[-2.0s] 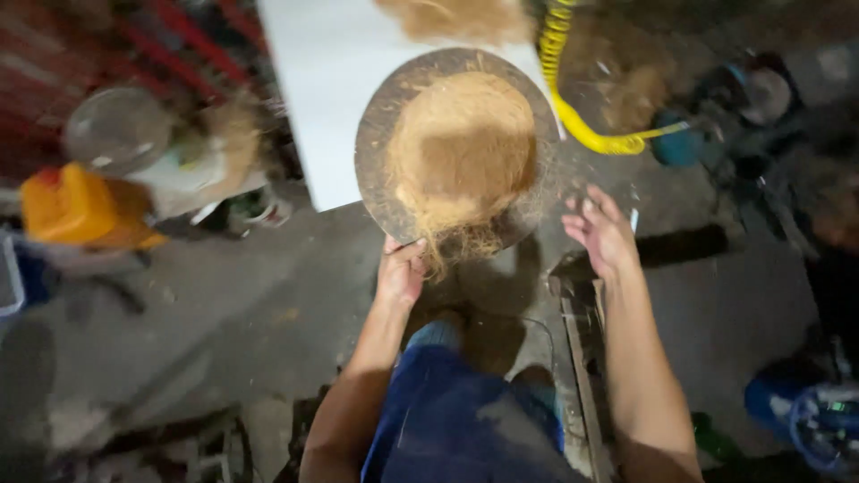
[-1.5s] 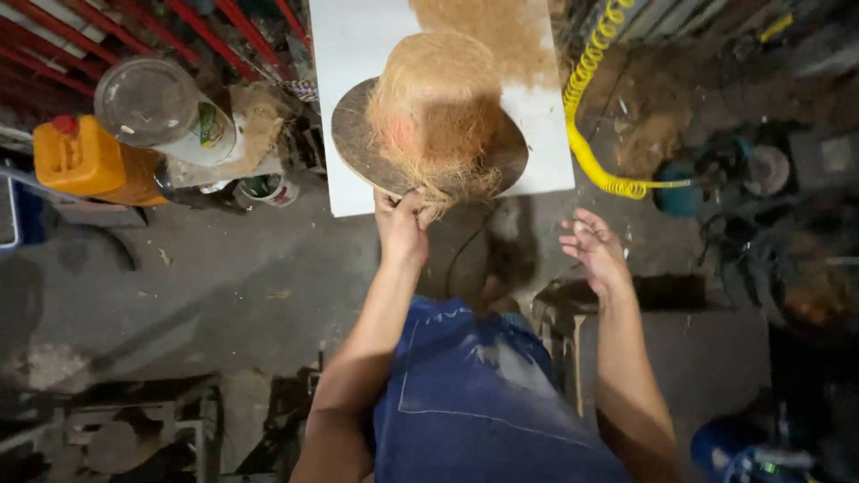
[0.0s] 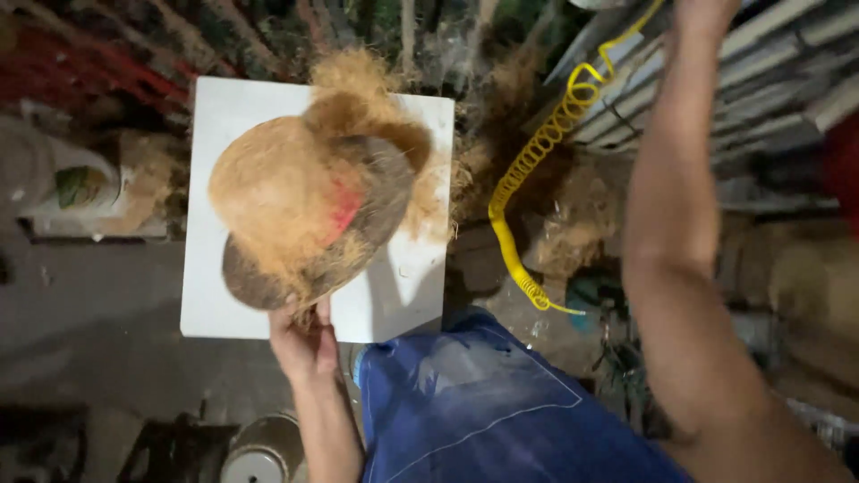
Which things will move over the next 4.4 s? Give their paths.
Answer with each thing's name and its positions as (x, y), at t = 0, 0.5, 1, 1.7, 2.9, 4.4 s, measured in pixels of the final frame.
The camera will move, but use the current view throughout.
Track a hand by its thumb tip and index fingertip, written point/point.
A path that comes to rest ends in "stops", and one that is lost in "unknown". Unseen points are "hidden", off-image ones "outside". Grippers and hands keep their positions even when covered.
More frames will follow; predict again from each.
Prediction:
fiber-covered mold on round wooden base: (303, 208) (380, 133) (372, 121) (277, 111) (139, 99) (114, 113)
metal spray gun with yellow hose: hidden hidden outside (425, 165) (209, 173) (202, 189)
left hand: (298, 293)/(287, 281) (376, 224)/(352, 218) (373, 208)/(343, 199) (292, 189)/(263, 183) (161, 167)/(134, 158) (151, 185)/(114, 175)

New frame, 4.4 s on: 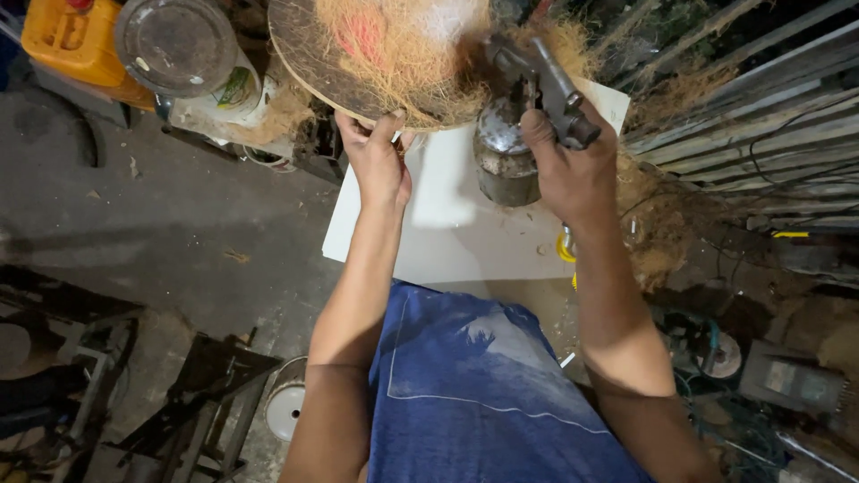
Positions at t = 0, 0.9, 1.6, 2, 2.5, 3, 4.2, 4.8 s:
fiber-covered mold on round wooden base: (396, 34) (401, 41) (406, 43) (408, 45) (406, 48) (391, 131) (374, 128) (397, 86)
metal spray gun with yellow hose: (523, 121) (530, 136) (533, 138) (535, 135) (534, 141) (526, 181) (473, 195) (497, 152)
left hand: (400, 113)/(365, 96) (353, 121)/(345, 114) (347, 120)/(342, 114) (347, 121)/(343, 114) (347, 123)/(342, 118) (345, 182)/(345, 178) (365, 199)/(342, 182) (360, 156)/(343, 132)
right hand: (532, 113)/(538, 97) (544, 120)/(535, 130) (547, 127)/(544, 121) (552, 125)/(551, 113) (548, 127)/(544, 125) (541, 171)/(533, 183) (475, 182)/(480, 193) (503, 140)/(505, 164)

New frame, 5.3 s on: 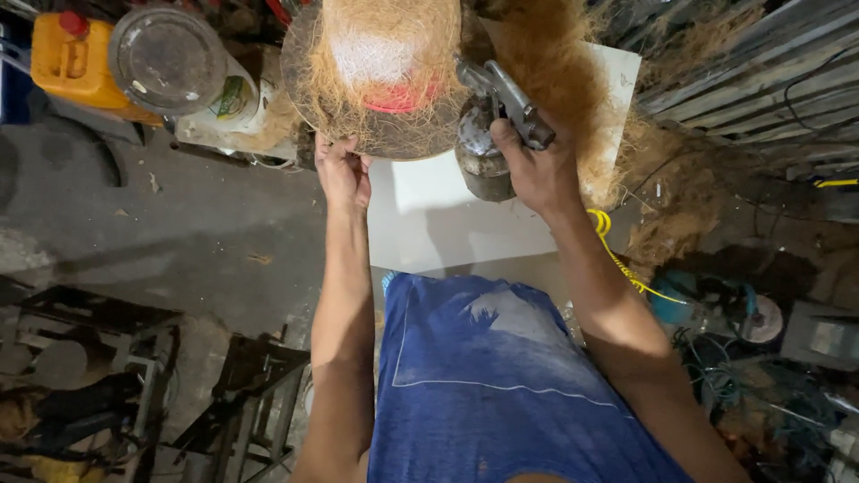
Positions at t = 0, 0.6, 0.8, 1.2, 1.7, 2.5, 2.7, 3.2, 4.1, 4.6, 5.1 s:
fiber-covered mold on round wooden base: (389, 62) (383, 63) (381, 68) (395, 124) (392, 129) (376, 81) (368, 73) (368, 63) stops
metal spray gun with yellow hose: (494, 131) (492, 142) (496, 148) (501, 171) (485, 185) (472, 143) (474, 127) (481, 122) (491, 131) (511, 108) (515, 132)
left hand: (354, 145)/(334, 121) (348, 144)/(329, 122) (345, 150)/(326, 128) (353, 181)/(342, 164) (387, 201)/(365, 186) (358, 154)/(338, 136) (353, 138)/(333, 129) (350, 122)/(326, 125) (348, 123)/(322, 129) (340, 130)/(308, 112) (331, 132)/(312, 133)
right hand: (493, 115)/(507, 141) (488, 121)/(498, 143) (496, 131)/(505, 151) (503, 156)/(514, 175) (486, 168)/(494, 183) (474, 129)/(484, 156) (476, 127)/(482, 128) (484, 116)/(487, 113) (489, 124)/(494, 118) (520, 103)/(523, 89) (512, 117)/(514, 113)

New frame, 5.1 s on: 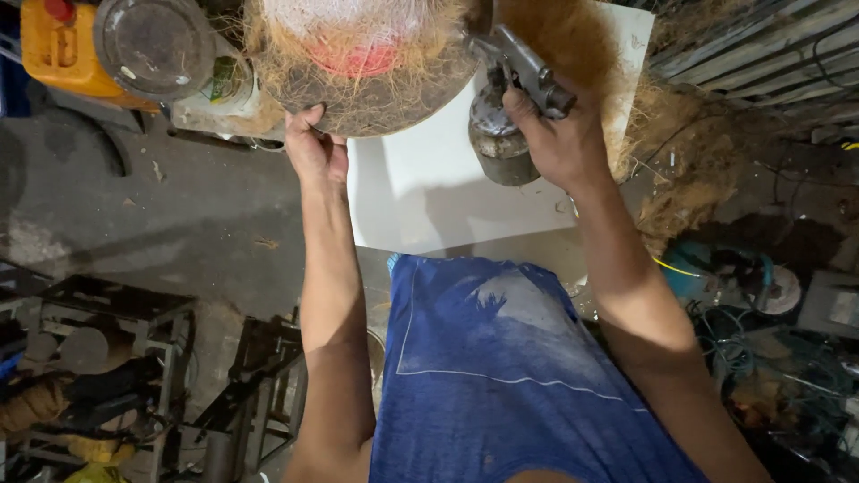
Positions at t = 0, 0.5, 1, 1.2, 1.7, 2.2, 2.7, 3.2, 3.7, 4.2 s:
fiber-covered mold on round wooden base: (358, 32) (381, 85) (387, 124) (389, 123) (386, 120) (391, 111) (401, 113) (408, 118) (412, 111) (392, 70)
metal spray gun with yellow hose: (513, 107) (525, 135) (492, 169) (491, 172) (484, 165) (504, 176) (522, 173) (508, 165) (500, 162) (501, 131)
left hand: (323, 114)/(304, 115) (338, 150)/(318, 131) (363, 184)/(337, 174) (367, 195)/(322, 190) (411, 184)/(384, 213) (407, 178)/(397, 208) (366, 165)/(334, 164) (369, 172)/(339, 176) (370, 165)/(352, 155) (358, 145)/(347, 134)
right hand: (508, 91)/(511, 87) (524, 124)/(537, 150) (491, 162)/(503, 175) (488, 161)/(495, 173) (479, 156)/(494, 173) (501, 161)/(510, 175) (524, 162)/(525, 175) (514, 157)/(512, 169) (511, 156)/(503, 165) (512, 124)/(503, 136)

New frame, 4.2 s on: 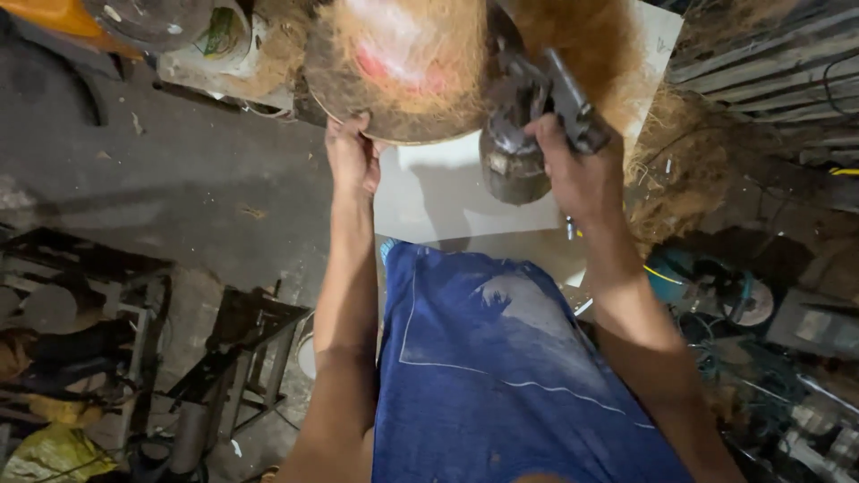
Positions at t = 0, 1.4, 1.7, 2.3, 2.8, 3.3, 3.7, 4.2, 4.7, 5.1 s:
fiber-covered mold on round wooden base: (409, 43) (436, 43) (439, 43) (439, 41) (421, 40) (421, 47) (417, 68) (403, 107) (386, 102) (377, 87)
metal spray gun with yellow hose: (529, 126) (554, 101) (548, 101) (552, 108) (549, 120) (554, 110) (556, 120) (539, 159) (519, 165) (508, 144)
left hand: (365, 120)/(354, 107) (346, 93)/(320, 102) (351, 93)/(321, 103) (349, 91)/(316, 106) (327, 91)/(308, 97) (316, 94)/(297, 92) (332, 116)/(327, 98) (368, 173)/(352, 154) (384, 170)/(354, 155) (333, 144)/(322, 138)
right hand: (542, 120)/(529, 131) (571, 91)/(559, 91) (565, 88)/(555, 80) (561, 91)/(558, 79) (551, 108)/(548, 102) (561, 99)/(557, 96) (570, 112)/(561, 115) (550, 154)/(543, 164) (522, 156)/(522, 167) (507, 135)/(512, 130)

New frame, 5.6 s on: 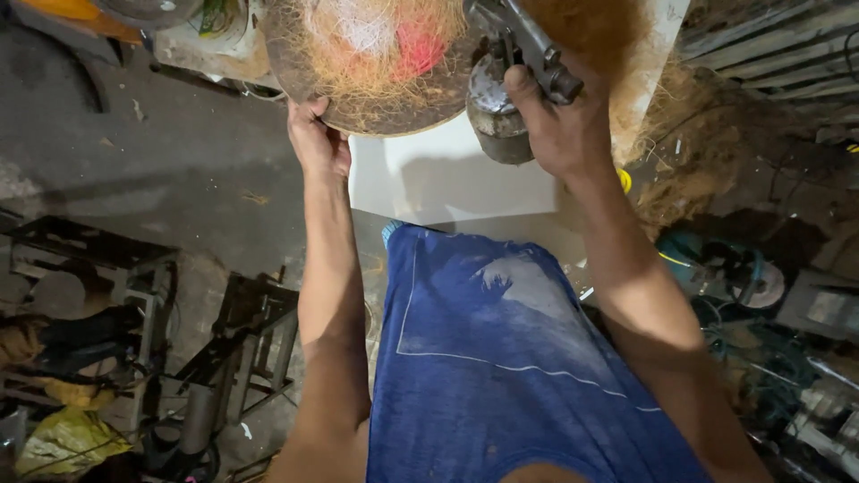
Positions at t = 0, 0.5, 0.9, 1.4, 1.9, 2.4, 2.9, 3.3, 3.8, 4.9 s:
fiber-covered mold on round wooden base: (378, 35) (400, 27) (406, 24) (399, 18) (398, 32) (409, 36) (402, 75) (400, 83) (393, 83) (359, 44)
metal spray gun with yellow hose: (514, 83) (525, 86) (529, 86) (535, 98) (543, 88) (545, 101) (555, 137) (540, 145) (540, 143) (505, 128)
left hand: (326, 108)/(306, 80) (331, 104)/(293, 88) (333, 105)/(304, 75) (319, 103)/(303, 69) (309, 106)/(294, 68) (314, 107)/(305, 78) (330, 131)/(329, 122) (360, 168)/(338, 164) (363, 155)/(332, 158) (299, 98)/(303, 98)
right hand: (512, 73)/(518, 74) (524, 73)/(534, 88) (527, 76)/(533, 80) (531, 85)/(535, 76) (543, 77)/(544, 75) (542, 89)/(549, 99) (552, 119)/(565, 146) (540, 133)/(551, 148) (543, 130)/(549, 156) (516, 117)/(516, 134)

